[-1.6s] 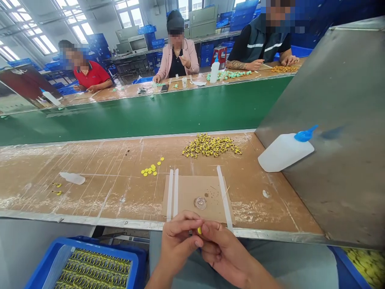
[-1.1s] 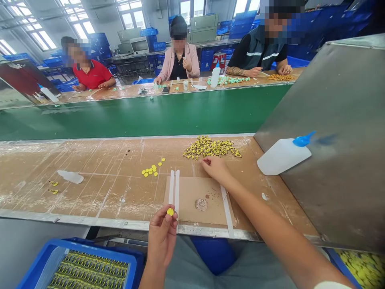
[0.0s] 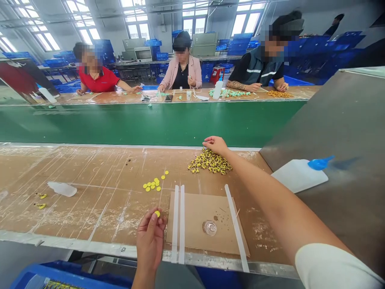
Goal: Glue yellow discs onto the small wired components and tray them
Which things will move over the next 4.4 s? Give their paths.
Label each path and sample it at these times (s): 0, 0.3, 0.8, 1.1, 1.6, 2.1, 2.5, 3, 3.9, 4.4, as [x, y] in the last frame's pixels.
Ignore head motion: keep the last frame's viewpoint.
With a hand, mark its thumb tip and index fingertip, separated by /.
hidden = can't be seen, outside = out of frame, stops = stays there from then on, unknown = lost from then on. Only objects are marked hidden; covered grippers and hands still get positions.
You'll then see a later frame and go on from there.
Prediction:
yellow disc: [158, 214] [157, 213] [158, 212] [159, 215] [185, 228] [189, 226] stops
small yellow and black component: hidden hidden hidden hidden [218, 218] [216, 224] stops
left hand: [156, 214]/[155, 209] [154, 212]/[155, 208] [156, 214]/[155, 207] [155, 219]/[155, 211] [185, 233]/[182, 221] [189, 228]/[187, 217] stops
right hand: [204, 143]/[205, 142] [203, 151]/[204, 149] [199, 149]/[200, 148] [207, 148]/[208, 144] [220, 216]/[221, 209] [219, 225]/[220, 219] stops

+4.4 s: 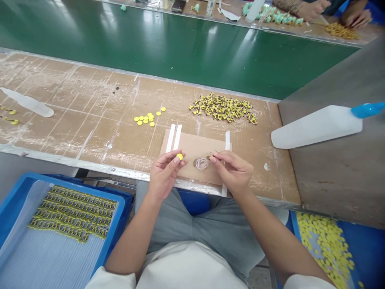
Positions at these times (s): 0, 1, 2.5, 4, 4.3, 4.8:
yellow disc: [179, 157] [205, 175] stops
small yellow and black component: [208, 158] [220, 174] [211, 176] [208, 177] stops
left hand: [179, 158]/[179, 151] [204, 176]/[205, 167] [204, 178]/[207, 170] [204, 178]/[205, 170] stops
right hand: [212, 160]/[213, 156] [226, 173]/[228, 166] [216, 179]/[222, 173] [214, 180]/[218, 174] stops

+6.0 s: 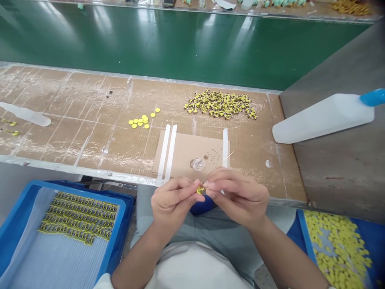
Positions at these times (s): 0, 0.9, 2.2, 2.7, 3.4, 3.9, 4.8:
yellow disc: [200, 191] [202, 198] [198, 199] [202, 204] [205, 210] [207, 211] [209, 214]
small yellow and black component: [203, 190] [207, 198] [203, 196] [205, 199] [206, 205] [207, 206] [208, 209]
left hand: [200, 197]/[204, 188] [209, 210]/[205, 194] [204, 204]/[193, 199] [205, 206]/[182, 197] [204, 212]/[187, 197] [203, 212]/[194, 195] [203, 215]/[185, 189]
right hand: [209, 191]/[209, 189] [215, 205]/[217, 205] [209, 197]/[208, 190] [207, 198]/[204, 191] [206, 203]/[204, 196] [205, 201]/[202, 196] [205, 208]/[199, 198]

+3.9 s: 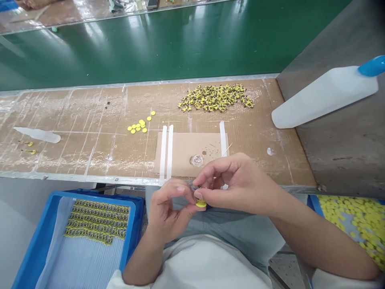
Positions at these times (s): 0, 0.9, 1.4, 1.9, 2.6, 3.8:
yellow disc: [201, 205] [202, 207] [202, 207] [197, 208] [202, 203] [203, 212]
left hand: [200, 206]/[184, 191] [199, 209]/[175, 186] [201, 211]/[176, 190] [196, 210]/[169, 185] [199, 204]/[183, 182] [203, 215]/[178, 188]
right hand: [198, 195]/[196, 191] [198, 202]/[193, 193] [198, 199]/[194, 194] [204, 194]/[194, 182] [214, 202]/[210, 205] [207, 206]/[202, 197]

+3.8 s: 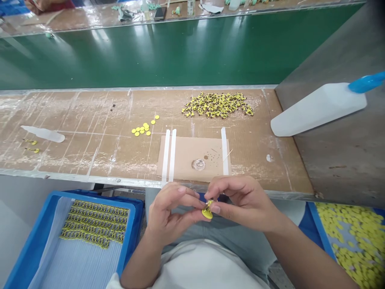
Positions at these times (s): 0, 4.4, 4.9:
left hand: [206, 218]/[185, 189] [145, 124]/[142, 117] unknown
right hand: [210, 208]/[205, 200] [204, 119]/[205, 115] [201, 126]/[205, 123]

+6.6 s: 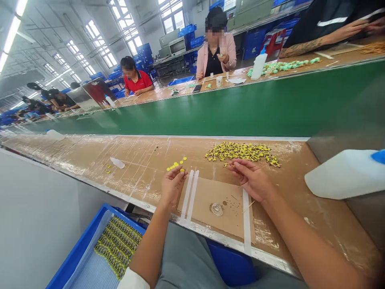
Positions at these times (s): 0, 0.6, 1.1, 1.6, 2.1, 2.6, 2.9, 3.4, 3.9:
yellow disc: [182, 170] [213, 163] [223, 167] [216, 169] [188, 174] [189, 185] [189, 193] [191, 198] [196, 198]
small yellow and black component: [227, 165] [227, 163] [226, 163] [222, 167] [225, 167] [228, 168] [234, 177] [224, 181] [225, 199]
left hand: [184, 172]/[181, 167] [214, 164]/[213, 162] [220, 175]/[222, 169] [215, 172]/[217, 166] [189, 177]/[187, 171] unknown
right hand: [235, 164]/[234, 160] [230, 166]/[225, 164] [227, 165]/[221, 166] [227, 165]/[217, 166] [227, 169]/[226, 164] [228, 171]/[228, 167] [230, 179]/[232, 177] [225, 183]/[225, 179] [227, 201]/[228, 197]

